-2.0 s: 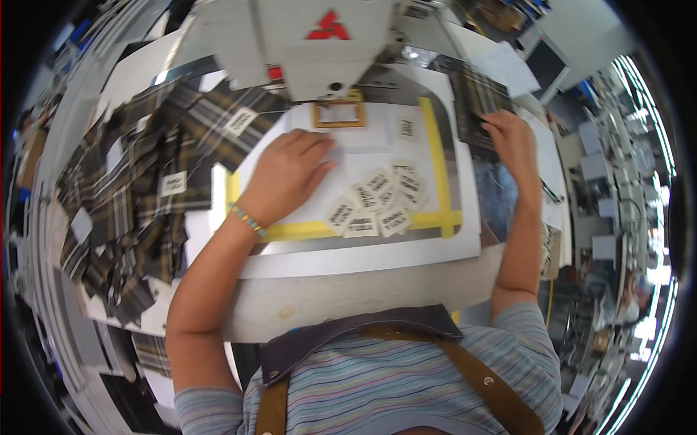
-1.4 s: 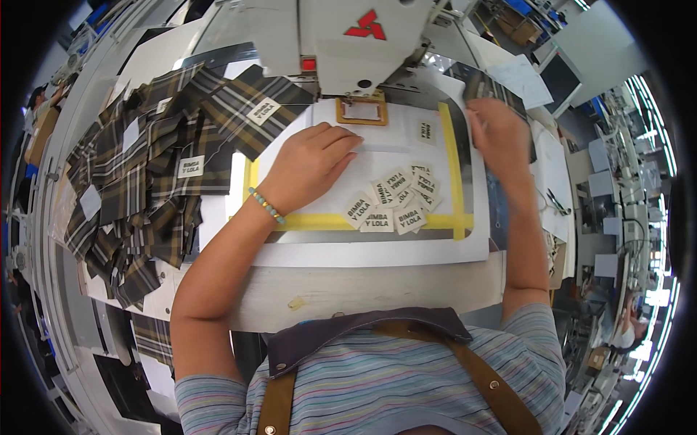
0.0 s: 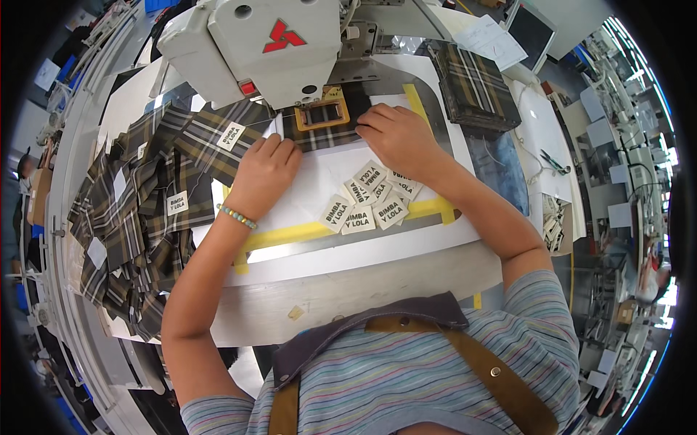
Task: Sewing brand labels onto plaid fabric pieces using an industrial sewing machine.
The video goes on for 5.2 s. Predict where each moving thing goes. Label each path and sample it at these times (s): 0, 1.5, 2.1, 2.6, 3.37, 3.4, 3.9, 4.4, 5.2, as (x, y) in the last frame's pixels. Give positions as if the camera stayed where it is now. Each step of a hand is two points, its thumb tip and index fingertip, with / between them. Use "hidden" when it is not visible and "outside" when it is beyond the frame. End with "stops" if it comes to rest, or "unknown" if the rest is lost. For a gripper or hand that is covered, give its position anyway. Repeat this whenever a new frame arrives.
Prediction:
left hand: (287, 164)/(292, 152) (286, 185)/(286, 162) (277, 188)/(282, 162) (250, 169)/(229, 145) (290, 201)/(290, 173) (294, 199)/(295, 171) (283, 186)/(284, 166) (282, 181)/(285, 170) (280, 161)/(279, 159)
right hand: (374, 140)/(368, 133) (380, 166)/(372, 141) (476, 73)/(472, 57) (502, 45)/(501, 38) (452, 62)/(447, 44) (442, 79)/(437, 59) (508, 74)/(518, 72) (525, 57)/(530, 55) (318, 132)/(307, 140)

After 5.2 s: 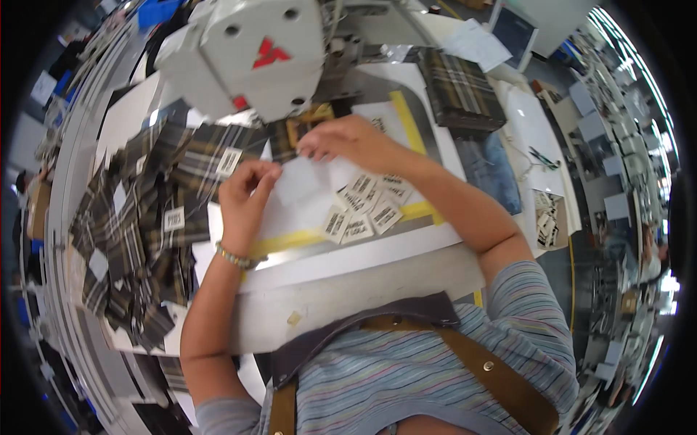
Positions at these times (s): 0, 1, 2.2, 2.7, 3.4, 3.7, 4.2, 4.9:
translucent white backing sheet: (300, 185) (322, 191) (318, 217) stops
BIMBA Y LOLA label: hidden hidden (345, 156) (344, 175) (318, 130) stops
left hand: (274, 172)/(273, 171) (283, 176)/(283, 169) (335, 176)/(334, 168) (333, 178)/(332, 174) (295, 153)/(295, 147) (302, 161)/(304, 152) (304, 163)/(307, 149) (307, 165)/(304, 136)
right hand: (308, 143)/(299, 151) (348, 169)/(347, 171) (354, 158)/(351, 168) (352, 167)/(348, 161) (325, 121)/(329, 118) (328, 119)/(333, 116) (323, 119)/(330, 117) (320, 121)/(325, 118)

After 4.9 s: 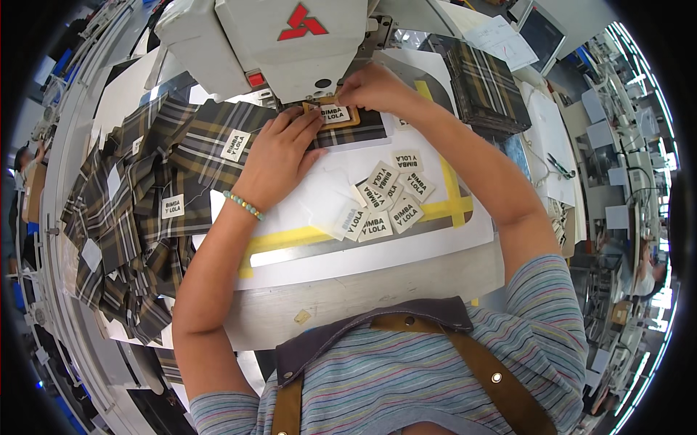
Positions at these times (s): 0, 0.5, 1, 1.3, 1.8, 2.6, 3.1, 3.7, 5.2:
BIMBA Y LOLA label: (334, 114) (335, 113) (338, 113) (342, 111) (343, 112) (323, 115) (324, 114) (326, 115) (315, 112)
left hand: (321, 151)/(319, 120) (322, 151)/(322, 120) (325, 153)/(326, 118) (327, 146)/(337, 116) (329, 144)/(342, 118) (300, 142)/(304, 120) (306, 148)/(308, 120) (300, 153)/(300, 126) (305, 157)/(312, 135)
right hand: (336, 105)/(341, 101) (338, 102)/(340, 97) (364, 117)/(352, 115) (369, 117)/(353, 115) (373, 117)/(347, 111) (352, 128)/(326, 121) (350, 128)/(325, 121) (348, 131)/(324, 124) (355, 129)/(330, 122)

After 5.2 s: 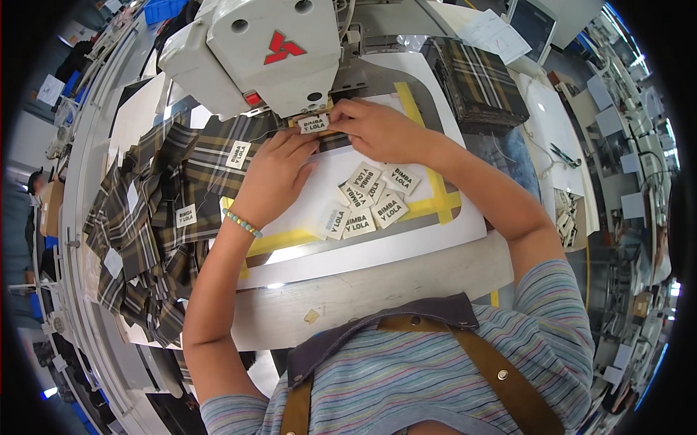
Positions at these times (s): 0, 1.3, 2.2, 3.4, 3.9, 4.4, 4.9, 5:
plaid fabric piece: (316, 128) (316, 128) (316, 128) (321, 138) (217, 162) stops
translucent white backing sheet: (313, 210) (313, 210) (313, 210) (313, 210) (313, 210) (311, 212) (324, 170) (326, 166)
BIMBA Y LOLA label: (314, 124) (314, 124) (314, 124) (322, 141) (216, 172) stops
left hand: (309, 166)/(314, 145) (309, 156)/(315, 135) (275, 147)/(273, 127) (281, 147)/(279, 143) (186, 197)/(183, 191) (307, 157)/(310, 143) (333, 167)/(326, 154) (333, 168)/(325, 155)
right hand: (354, 136)/(330, 132) (389, 115)/(377, 109) (362, 139)/(345, 114) (372, 158)/(365, 153) (361, 183)/(356, 175) (336, 202)/(337, 198) (346, 154)/(346, 148) (347, 153)/(344, 145)

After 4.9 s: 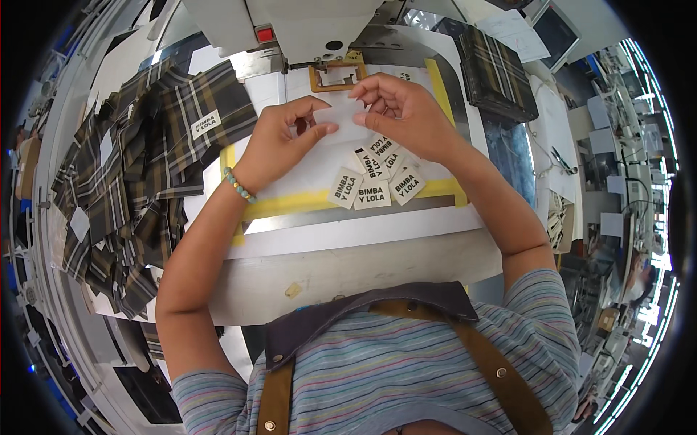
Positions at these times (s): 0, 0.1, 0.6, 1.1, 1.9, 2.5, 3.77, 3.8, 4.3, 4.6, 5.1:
plaid fabric piece: (498, 71) (498, 71) (498, 71) (498, 71) (498, 71) (498, 71) (498, 58) (493, 54) (418, 68) (400, 69) (332, 84)
translucent white backing sheet: (340, 124) (341, 121) (354, 91) (351, 85) (349, 83) (356, 82) (356, 82) (356, 82) (356, 82) (356, 82) hidden
left hand: (335, 128)/(328, 114) (334, 129)/(326, 116) (330, 135)/(338, 110) (327, 140)/(332, 104) (329, 139)/(332, 98) (337, 140)/(334, 93) (372, 150)/(386, 129) (376, 144)/(389, 123) (384, 110)/(397, 97) (354, 117)/(366, 107) (277, 128)/(286, 114)
right hand: (354, 115)/(354, 109) (354, 115)/(352, 106) (374, 83)/(375, 81) (378, 83)/(373, 77) (356, 129)/(350, 95) (383, 107)/(383, 88) (473, 64)/(474, 59) (462, 68)/(463, 63) (421, 113)/(419, 110) (439, 98)/(436, 91) (400, 108)/(388, 96)

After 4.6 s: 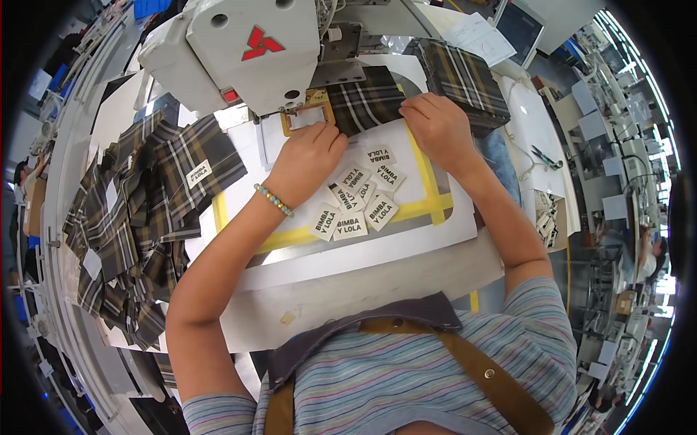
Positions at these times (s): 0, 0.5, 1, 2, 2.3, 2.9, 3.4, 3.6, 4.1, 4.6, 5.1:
plaid fabric piece: (366, 100) (305, 125) stops
BIMBA Y LOLA label: (353, 177) (353, 177) (353, 177) (353, 177) (353, 177) (353, 177) (353, 177) (352, 179) (326, 167) (333, 169) (320, 121)
left hand: (330, 153)/(338, 141) (262, 171)/(268, 157) (268, 186)/(278, 160) (264, 190)/(272, 164) (266, 189)/(273, 163) (265, 191)/(274, 166) (260, 187)/(270, 161) (261, 186)/(271, 163) (314, 183)/(316, 162) (312, 184)/(318, 169) (306, 161)/(304, 149)
right hand: (409, 121)/(405, 114) (372, 137)/(359, 127) (387, 150)/(390, 130) (366, 161)/(356, 134) (366, 173)/(354, 140) (368, 164)/(362, 140) (373, 155)/(363, 133) (362, 194)/(359, 179) (354, 169)/(346, 160) (343, 162)/(339, 163) (328, 112)/(328, 110)

